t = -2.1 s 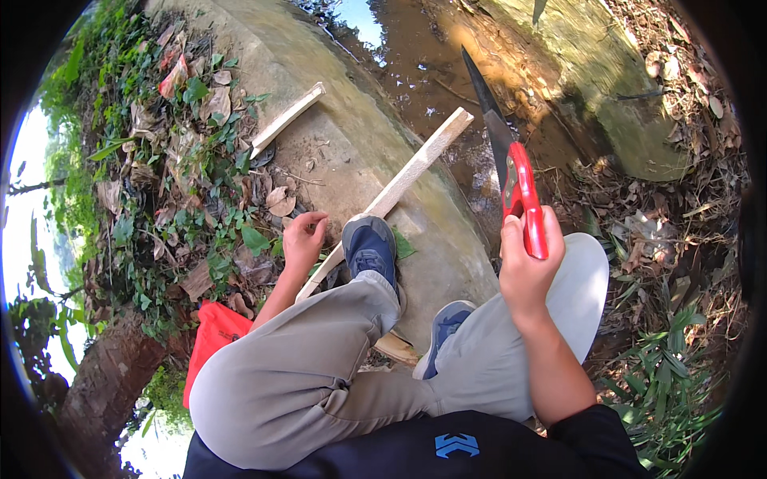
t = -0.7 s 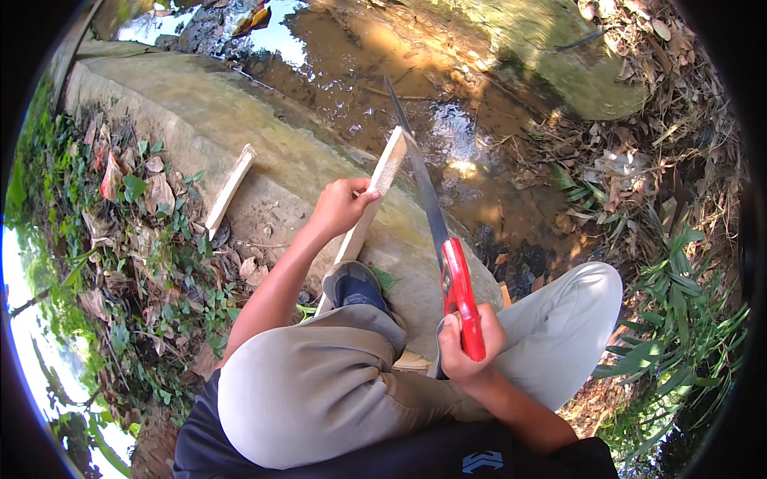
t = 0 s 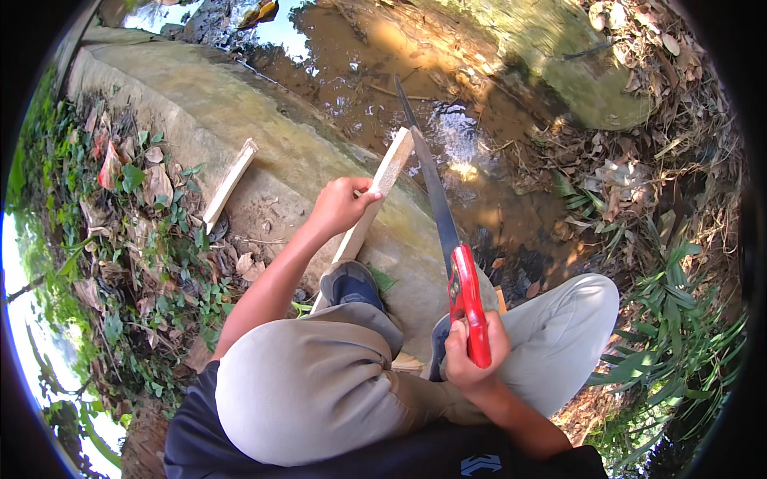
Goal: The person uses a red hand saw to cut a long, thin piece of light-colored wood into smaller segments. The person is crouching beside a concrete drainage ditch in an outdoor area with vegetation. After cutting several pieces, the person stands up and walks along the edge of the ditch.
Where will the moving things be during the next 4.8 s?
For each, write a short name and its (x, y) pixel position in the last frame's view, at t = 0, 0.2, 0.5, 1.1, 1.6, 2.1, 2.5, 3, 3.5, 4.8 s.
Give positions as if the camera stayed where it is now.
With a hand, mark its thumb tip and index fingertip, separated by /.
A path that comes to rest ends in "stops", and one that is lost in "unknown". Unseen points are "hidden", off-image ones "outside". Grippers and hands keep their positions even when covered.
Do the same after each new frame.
red-handled hand saw: (459, 251) (463, 254) (446, 211) (430, 253) (480, 286) (490, 207) (495, 192) (490, 197) (470, 219) (470, 223)
right hand: (452, 326)/(467, 331) (454, 327)/(470, 334) (449, 302)/(472, 312) (421, 329)/(441, 338) (470, 356)/(485, 359) (498, 276)/(511, 287) (501, 256)/(508, 263) (495, 239)/(501, 246) (471, 256)/(483, 261) (472, 267)/(475, 261)

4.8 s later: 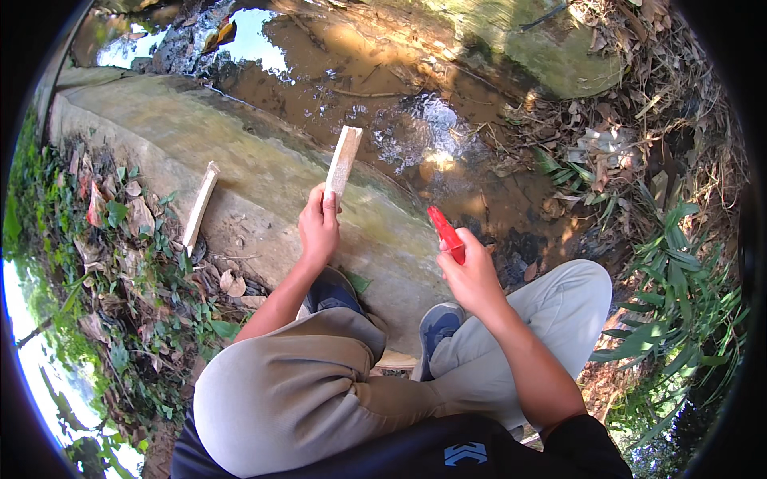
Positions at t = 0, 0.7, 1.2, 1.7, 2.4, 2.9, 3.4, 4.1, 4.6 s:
red-handled hand saw: (434, 211) (439, 212) (433, 214) (415, 235) (410, 242) (436, 233) (423, 251) (430, 253) (425, 257)
long light-colored wood strip: (322, 220) (323, 220) (324, 220) (320, 219) (310, 211) (328, 206) (324, 215) stops
left hand: (330, 191)/(333, 187) (329, 192)/(333, 188) (329, 192)/(333, 188) (331, 192)/(332, 189) (316, 195)/(310, 188) (342, 179)/(335, 168) (281, 265)/(280, 255) (288, 292)/(286, 284) (290, 283)/(291, 271)
right hand: (442, 256)/(445, 249) (447, 256)/(450, 245) (447, 254)/(453, 236) (433, 271)/(441, 259) (431, 277)/(438, 267) (448, 270)/(457, 259) (436, 284)/(447, 278) stops

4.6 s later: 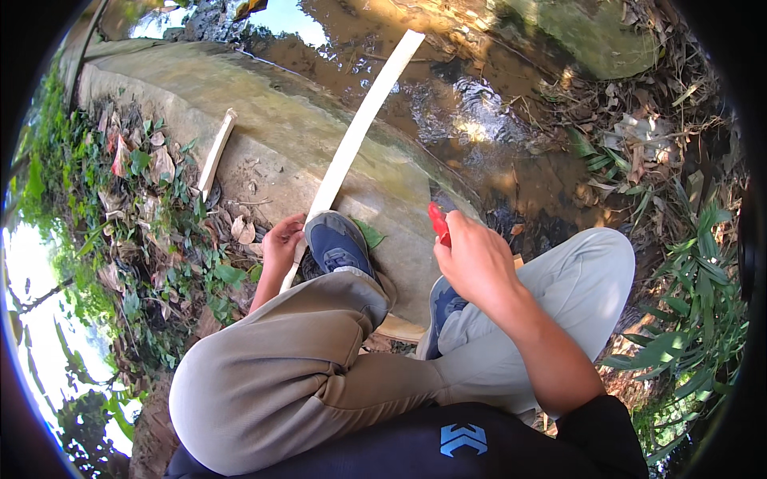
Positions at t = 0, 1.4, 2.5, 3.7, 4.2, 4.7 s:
red-handled hand saw: (434, 207) (600, 195) (439, 225) (450, 221) (441, 254) (373, 202)
long light-colored wood strip: (336, 174) (367, 175) (368, 177) (360, 181) stops
left hand: (300, 235)/(303, 223) (346, 189)/(345, 177) (358, 178)/(353, 170) (352, 178)/(349, 168) stops
right hand: (442, 243)/(455, 234) (673, 351)/(677, 325) (464, 298)/(487, 308) (487, 282)/(503, 287) (458, 306)/(477, 313) (414, 273)/(430, 275)

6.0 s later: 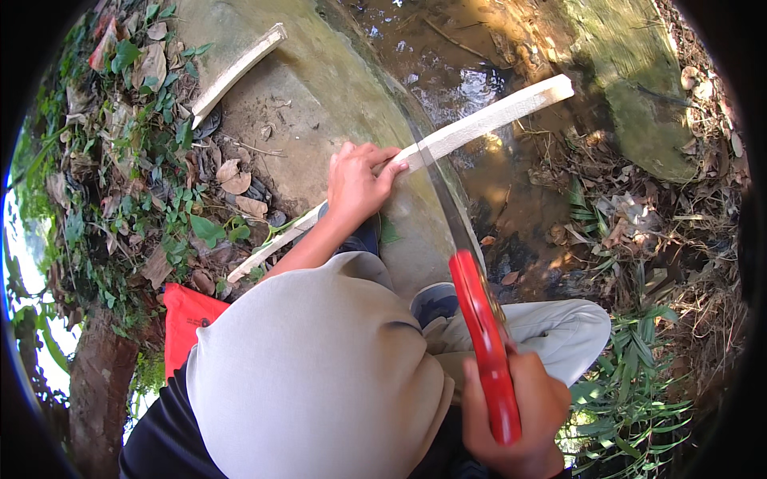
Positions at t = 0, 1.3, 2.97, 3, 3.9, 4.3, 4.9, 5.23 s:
red-handled hand saw: (461, 257) (442, 221) (452, 262) (472, 289) (419, 223) (436, 269) (407, 215) (422, 221)
long light-colored wood strip: (383, 168) (382, 174) (375, 186) stops
right hand: (447, 349)/(477, 350) (451, 305)/(469, 317) (457, 357)/(475, 369) (460, 369)/(478, 381) (435, 331)/(451, 336) (428, 378)/(445, 386) (434, 331)/(453, 347) (449, 318)/(461, 327)

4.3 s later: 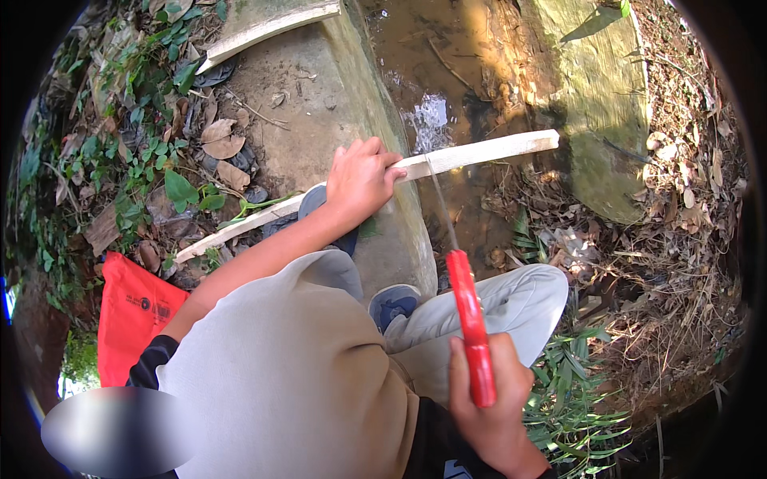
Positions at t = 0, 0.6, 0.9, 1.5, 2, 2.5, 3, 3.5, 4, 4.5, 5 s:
red-handled hand saw: (457, 256) (439, 204) (438, 214) (456, 247) (484, 302) (434, 192) (473, 301) (440, 209) (465, 236) (467, 237) (470, 284)
right hand: (442, 359)/(461, 365) (450, 314)/(467, 327) (452, 305)/(461, 315) (460, 328)/(470, 343) (472, 340)/(483, 354) (456, 332)/(469, 342) (461, 335)/(473, 346) (449, 298)/(461, 307) (456, 308)/(468, 318) (452, 303)/(468, 315) (464, 362)/(480, 368)

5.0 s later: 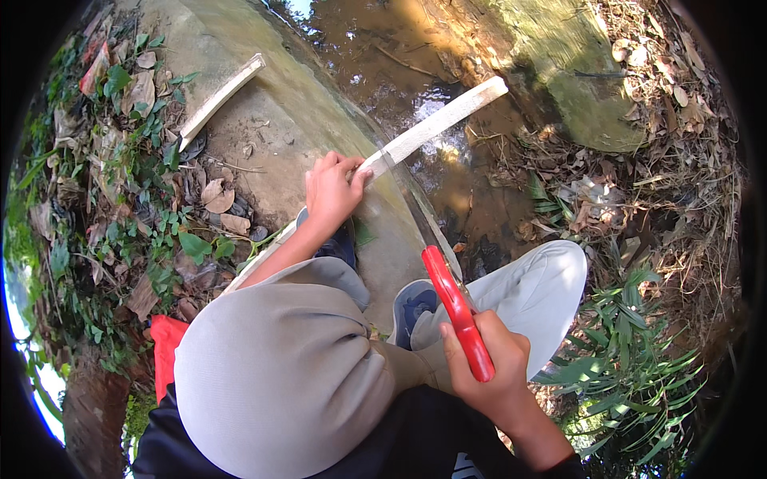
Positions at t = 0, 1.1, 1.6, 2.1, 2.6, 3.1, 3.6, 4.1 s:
red-handled hand saw: (430, 251) (432, 252) (386, 198) (411, 237) (382, 195) (393, 216) (384, 194) (387, 240)
long light-colored wood strip: (355, 178) (347, 192) (348, 193) (346, 189) (351, 185) (345, 192) stops
right hand: (447, 331)/(467, 334) (445, 323)/(460, 341) (411, 264)/(420, 281) (422, 294)/(439, 306) (396, 254)/(417, 271) (395, 271)/(422, 297) (393, 247)/(414, 266) (386, 290)/(408, 311)

